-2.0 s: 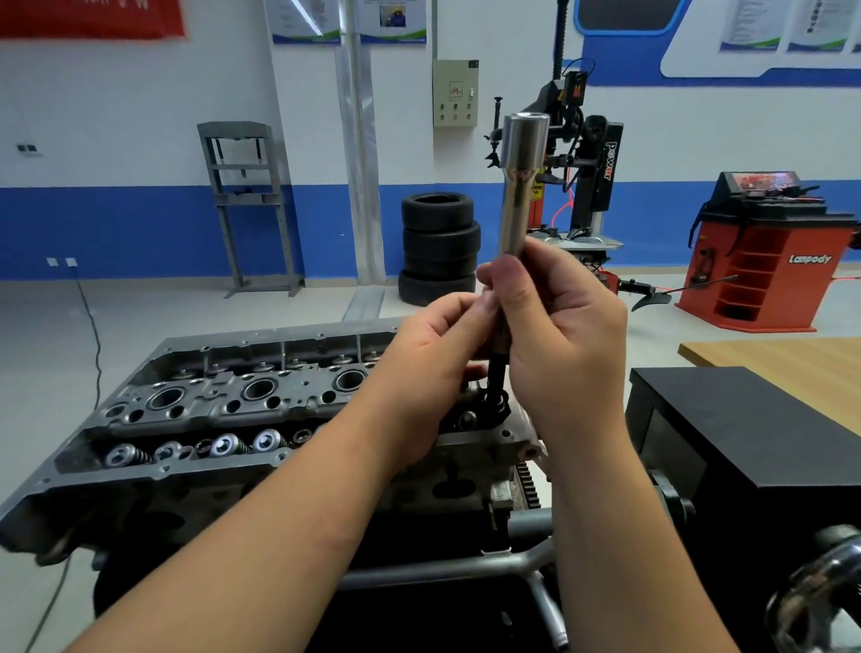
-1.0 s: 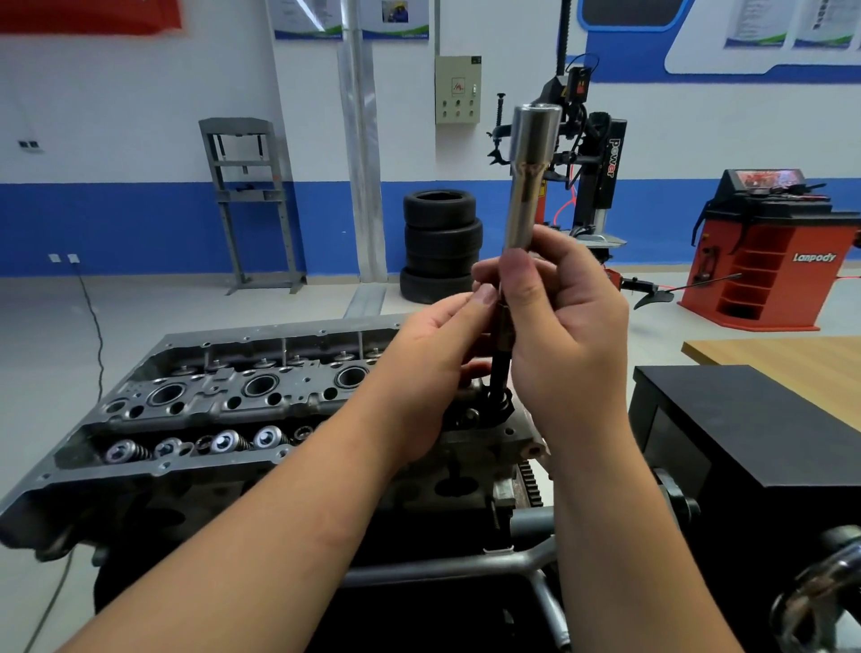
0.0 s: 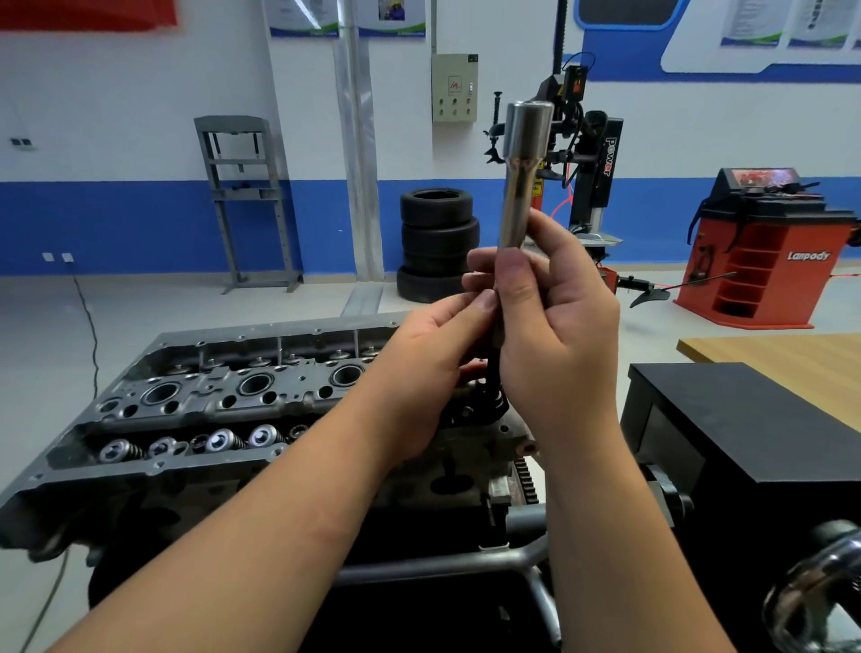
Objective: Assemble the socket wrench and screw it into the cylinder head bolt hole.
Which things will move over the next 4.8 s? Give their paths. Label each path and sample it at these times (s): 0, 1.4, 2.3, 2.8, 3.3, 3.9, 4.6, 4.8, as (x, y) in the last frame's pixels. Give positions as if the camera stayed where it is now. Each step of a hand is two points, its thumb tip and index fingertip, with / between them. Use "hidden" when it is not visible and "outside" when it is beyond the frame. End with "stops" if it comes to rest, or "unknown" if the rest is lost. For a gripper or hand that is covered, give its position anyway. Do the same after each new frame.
left hand: (493, 292)/(519, 308) (491, 290)/(520, 307) (497, 295)/(509, 311) (506, 302)/(503, 312) (504, 305)/(500, 313) (495, 291)/(514, 313) (484, 296)/(522, 312) (507, 299)/(500, 307)
right hand: (510, 255)/(506, 213) (501, 248)/(496, 228) (501, 258)/(488, 233) (487, 261)/(494, 235) (486, 260)/(482, 242) (500, 258)/(497, 232) (514, 259)/(510, 238) (483, 256)/(479, 247)

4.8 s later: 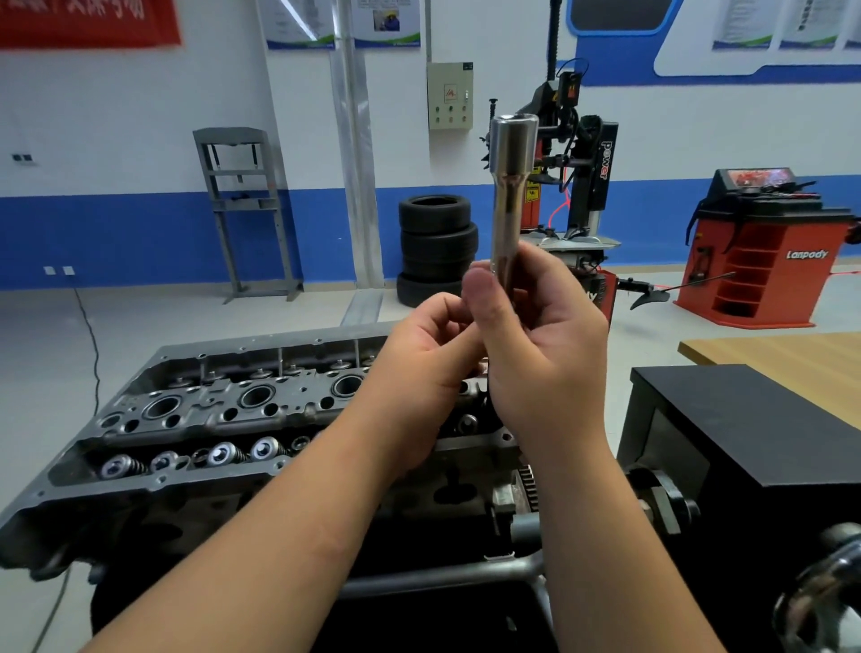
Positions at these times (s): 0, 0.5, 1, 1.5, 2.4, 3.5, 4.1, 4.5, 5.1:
left hand: (506, 307)/(500, 315) (505, 312)/(523, 319) (494, 302)/(517, 323) (491, 302)/(523, 322) (491, 298)/(507, 320) (481, 301)/(509, 323) (495, 300)/(517, 323) (501, 304)/(496, 324) (492, 301)/(506, 323)
right hand: (481, 265)/(477, 256) (484, 266)/(489, 235) (487, 264)/(481, 243) (496, 268)/(496, 240) (505, 264)/(497, 244) (510, 260)/(502, 248) (508, 266)/(498, 240) (493, 270)/(494, 254) (497, 267)/(491, 259)

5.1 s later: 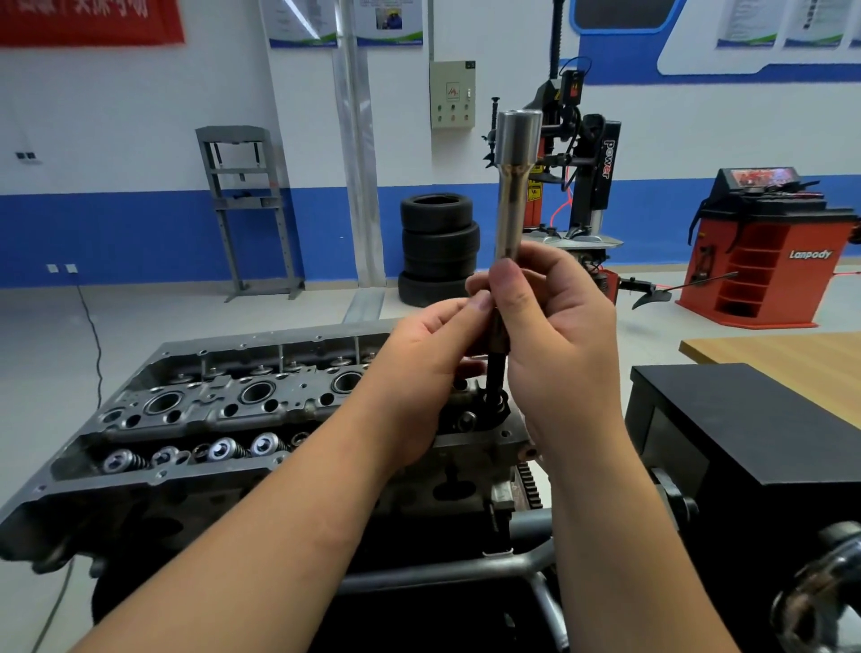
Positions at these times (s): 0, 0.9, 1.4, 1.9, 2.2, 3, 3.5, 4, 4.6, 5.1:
left hand: (491, 298)/(505, 320) (498, 306)/(509, 316) (501, 308)/(503, 320) (503, 307)/(501, 316) (498, 303)/(524, 312) (491, 303)/(521, 313) (490, 304)/(512, 309) (492, 307)/(515, 311) (507, 310)/(494, 320) (501, 296)/(499, 311)
right hand: (496, 264)/(490, 256) (482, 260)/(479, 252) (491, 249)/(470, 255) (487, 255)/(478, 242) (511, 250)/(504, 224) (517, 246)/(507, 234) (512, 248)/(507, 233) (507, 250)/(499, 227) (480, 259)/(483, 244) (494, 257)/(483, 241)

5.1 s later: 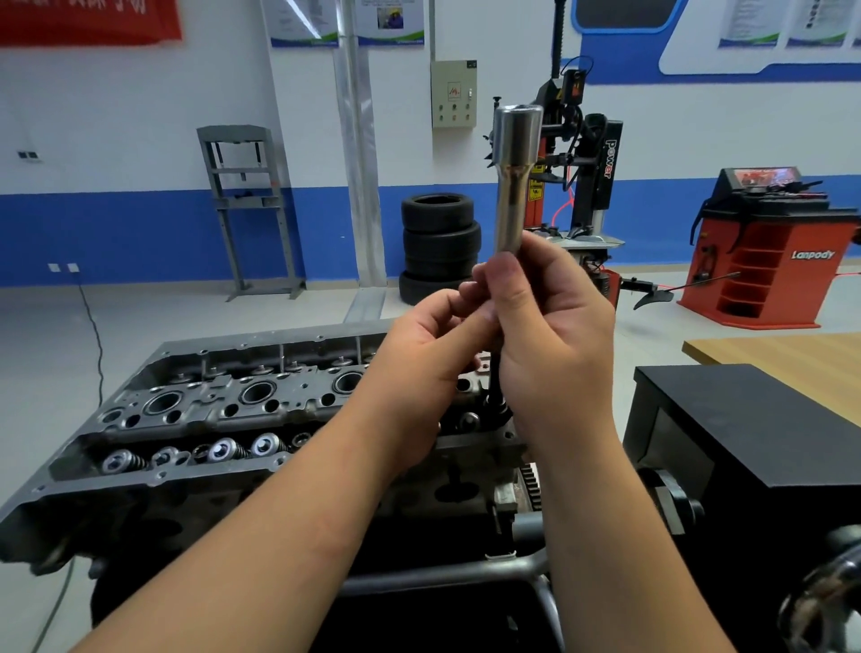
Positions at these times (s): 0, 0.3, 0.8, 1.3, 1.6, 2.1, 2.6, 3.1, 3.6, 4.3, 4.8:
left hand: (505, 295)/(503, 310) (504, 306)/(510, 316) (503, 306)/(509, 311) (505, 309)/(500, 316) (501, 304)/(515, 310) (507, 312)/(507, 314) (506, 313)/(504, 318) (504, 308)/(513, 317) (502, 295)/(516, 314) (505, 308)/(513, 316) (506, 312)/(505, 316)

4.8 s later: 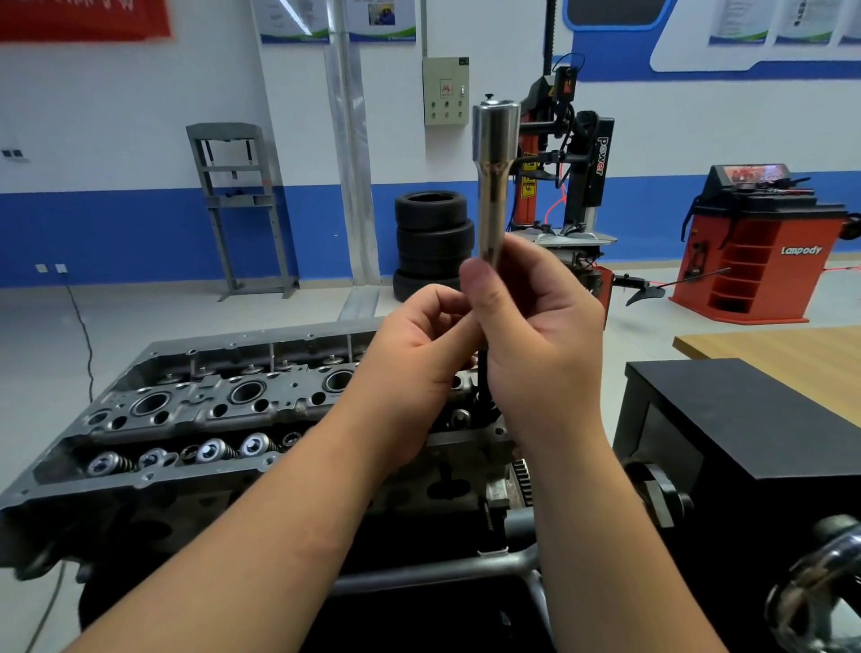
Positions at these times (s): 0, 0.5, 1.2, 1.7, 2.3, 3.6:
chrome socket extension bar with black bit: (490, 246) (487, 242) (502, 237) (495, 242) (490, 247) (274, 321)
left hand: (495, 308)/(495, 313) (493, 303)/(490, 311) (500, 310)/(513, 310) (494, 299)/(511, 307) (503, 317)/(513, 311) (327, 306)/(339, 328)
right hand: (473, 257)/(470, 238) (483, 258)/(477, 236) (494, 247)/(489, 224) (481, 253)/(481, 220) (470, 264)/(463, 246) (483, 389)/(473, 400)

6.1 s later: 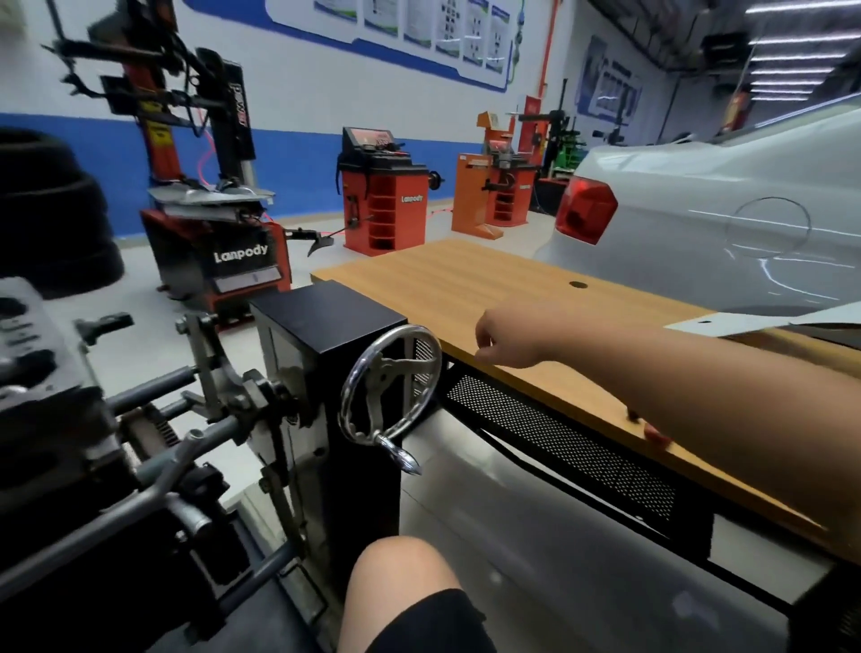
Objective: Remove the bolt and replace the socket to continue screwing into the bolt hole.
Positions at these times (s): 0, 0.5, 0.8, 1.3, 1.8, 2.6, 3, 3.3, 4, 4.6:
right hand: (478, 354)/(490, 354) outside outside outside outside outside outside outside outside outside

